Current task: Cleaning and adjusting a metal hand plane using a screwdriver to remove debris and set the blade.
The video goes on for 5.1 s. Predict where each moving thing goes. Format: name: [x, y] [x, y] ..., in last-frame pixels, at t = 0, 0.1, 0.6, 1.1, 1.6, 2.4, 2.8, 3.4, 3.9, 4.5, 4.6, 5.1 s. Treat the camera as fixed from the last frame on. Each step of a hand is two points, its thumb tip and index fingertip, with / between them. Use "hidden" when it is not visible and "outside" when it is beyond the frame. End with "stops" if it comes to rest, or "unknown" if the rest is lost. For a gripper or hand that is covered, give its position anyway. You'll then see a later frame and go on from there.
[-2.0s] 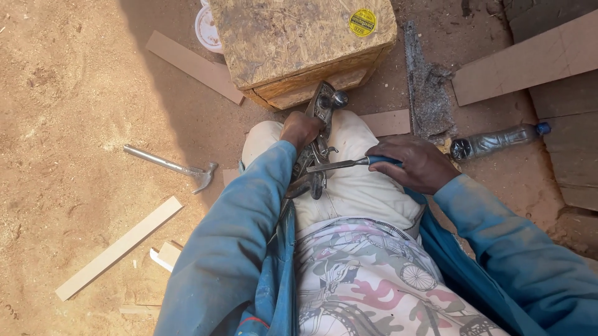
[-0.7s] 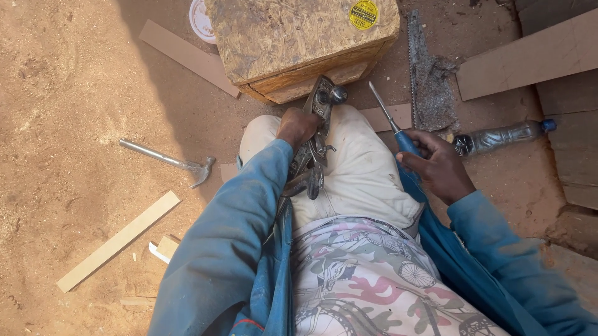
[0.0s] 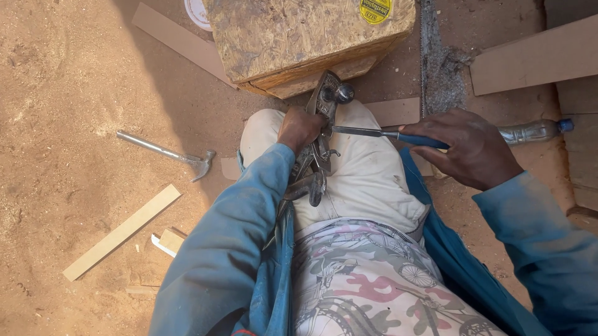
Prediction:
metal hand plane: [318, 145] [316, 145] [314, 145] [313, 145] [312, 147] [312, 153] [315, 153] [320, 162] [295, 152] [305, 162] stops
blue-handled chisel used as a screwdriver: [391, 134] [387, 129] [391, 124] [377, 122] [373, 122] [369, 120] [372, 118] [386, 128] [397, 135] [359, 131] [357, 126] [357, 121]
left hand: [321, 121]/[316, 130] [320, 121]/[317, 128] [316, 122]/[311, 130] [317, 122]/[314, 133] [317, 126]/[313, 135] [314, 129]/[313, 135] [318, 130]/[309, 138] [325, 140]/[317, 148] [304, 131]/[308, 136] [311, 136]/[313, 145] [312, 138]/[312, 147] [310, 139]/[308, 151]
right hand: [416, 151]/[407, 131] [414, 145]/[403, 125] [425, 138]/[416, 122] [407, 132]/[390, 114] [405, 127]/[388, 113] [408, 116]/[378, 111] [395, 123]/[389, 118] [410, 138]/[407, 130] [421, 154]/[416, 152] [389, 141]/[370, 123] [386, 136]/[369, 116] [389, 109]/[368, 103]

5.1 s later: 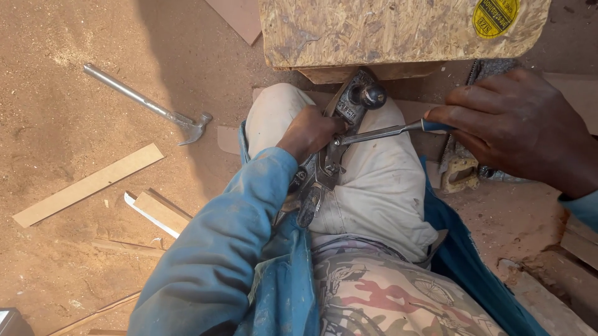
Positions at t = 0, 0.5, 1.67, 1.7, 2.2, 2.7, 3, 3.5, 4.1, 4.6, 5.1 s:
metal hand plane: [328, 155] [325, 157] [329, 159] [329, 158] [329, 159] [310, 151] [298, 143] stops
blue-handled chisel used as a screwdriver: [413, 126] [406, 123] [411, 134] [411, 133] [408, 129] [389, 124] [376, 127] [371, 132] [368, 129] [371, 131] [366, 129]
left hand: [342, 126]/[333, 137] [340, 129]/[333, 137] [341, 122]/[329, 133] [341, 122]/[329, 133] [339, 128]/[327, 139] [328, 126]/[325, 129] [316, 119]/[322, 106] [318, 120]/[326, 107] [322, 121]/[319, 120] [318, 114]/[325, 106] [320, 114]/[325, 104]
right hand: [459, 124]/[437, 110] [453, 123]/[424, 111] [437, 141]/[411, 126] [436, 141]/[411, 124] [442, 146]/[436, 119] [441, 138]/[398, 118] [442, 137]/[383, 118] [433, 146]/[378, 124] [434, 137]/[373, 125] [431, 142]/[376, 130] [403, 143]/[376, 125]

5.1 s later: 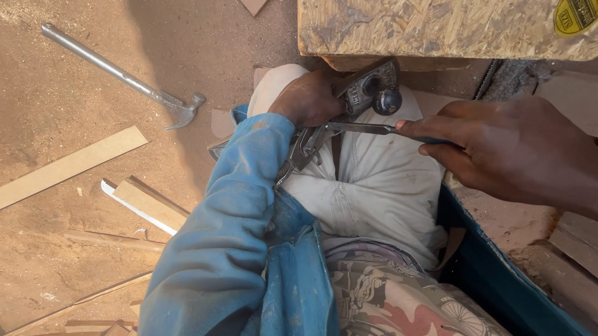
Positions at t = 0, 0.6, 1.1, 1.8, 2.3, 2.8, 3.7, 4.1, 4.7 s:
metal hand plane: [311, 138] [337, 143] [318, 138] [453, 170] [456, 226] [579, 206] outside outside outside
blue-handled chisel used as a screwdriver: [396, 130] [412, 148] [457, 211] [568, 295] [572, 318] hidden hidden hidden hidden
left hand: [336, 106]/[339, 94] [353, 104]/[348, 97] [341, 119]/[323, 112] [539, 132]/[491, 125] [526, 126]/[470, 120] unknown
right hand: [438, 149]/[409, 126] [436, 170]/[417, 151] [469, 241]/[459, 209] [484, 319]/[475, 276] outside/[492, 271] [594, 288]/[539, 246] [506, 271]/[447, 237] [498, 277]/[454, 237] [476, 239]/[439, 205]

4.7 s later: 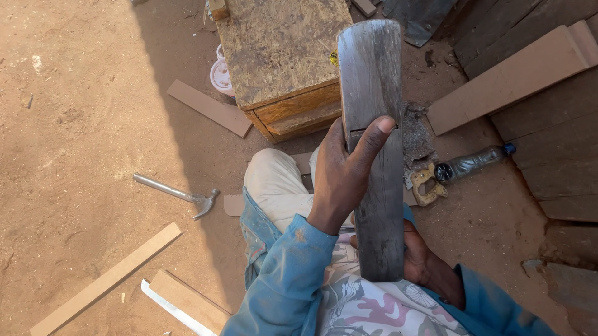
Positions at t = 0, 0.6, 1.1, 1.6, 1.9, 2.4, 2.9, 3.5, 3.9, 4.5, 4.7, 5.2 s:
metal hand plane: [377, 159] [374, 161] [371, 153] [340, 162] [324, 183] [328, 200] [329, 201] [329, 203] [320, 199] [315, 194] stops
blue-handled chisel used as a screwdriver: hidden hidden hidden [406, 153] [365, 176] [355, 199] [359, 190] [352, 191] [362, 183] [308, 203] [305, 202] [310, 197]
left hand: [383, 128]/[376, 133] [388, 135]/[368, 128] [397, 149]/[376, 118] [296, 138]/[307, 133] [293, 154]/[308, 155] [296, 174]/[301, 171] [300, 173]/[306, 171] [300, 177]/[306, 176] [291, 181]/[301, 184] [279, 184]/[295, 179] [277, 185]/[288, 180] [279, 181]/[297, 179]
right hand: [388, 220]/[364, 216] [389, 215]/[366, 214] [388, 213]/[369, 210] [370, 183]/[386, 169] [349, 213]/[360, 203] [366, 212]/[361, 193] [371, 208]/[367, 188] [363, 211]/[358, 190] [363, 222]/[369, 184] [314, 233]/[320, 231] [312, 230]/[322, 221] [312, 228]/[326, 215]

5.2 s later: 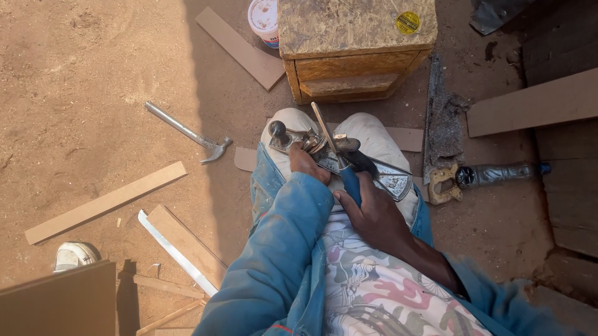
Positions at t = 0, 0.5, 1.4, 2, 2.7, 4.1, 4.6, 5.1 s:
metal hand plane: [335, 159] [334, 160] [329, 164] [337, 175] [337, 173] [331, 176] [311, 169] [337, 144]
blue-handled chisel used as a screwdriver: [340, 159] [336, 164] [374, 157] [362, 159] [372, 155] [413, 6] outside outside
left hand: [302, 137]/[319, 139] [297, 142]/[310, 143] [294, 142]/[308, 142] [308, 138]/[312, 147] [312, 138]/[312, 149] [304, 146]/[313, 142] [283, 138]/[291, 138] [333, 107]/[331, 133]
right hand: [338, 191]/[352, 182] [337, 197]/[351, 186] [370, 192]/[374, 182] [370, 175]/[367, 160] [376, 177]/[375, 166] [414, 40]/[428, 19] [391, 46]/[409, 19] [360, 165]/[354, 181]

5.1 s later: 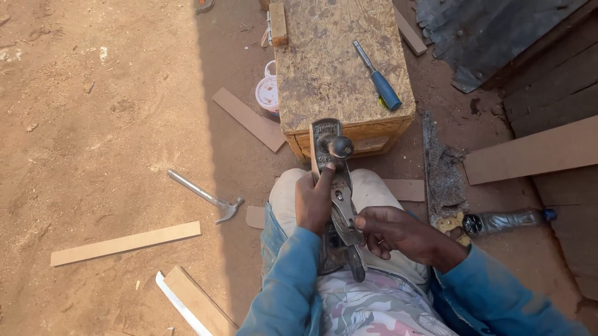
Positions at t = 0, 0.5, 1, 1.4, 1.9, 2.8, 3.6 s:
metal hand plane: [338, 198] [379, 226] [365, 215] [353, 207] [331, 204] [334, 151] [323, 94]
left hand: [332, 166]/[332, 188] [391, 193]/[380, 211] [365, 182]/[361, 204] [354, 173]/[355, 193] [327, 172]/[331, 183] [309, 127]/[324, 128] [288, 119]/[269, 125]
right hand: [360, 218]/[356, 232] [372, 284]/[387, 282] [358, 268]/[373, 266] [349, 260]/[368, 259] [358, 265]/[357, 242] [344, 171]/[351, 138] [333, 114]/[339, 97]

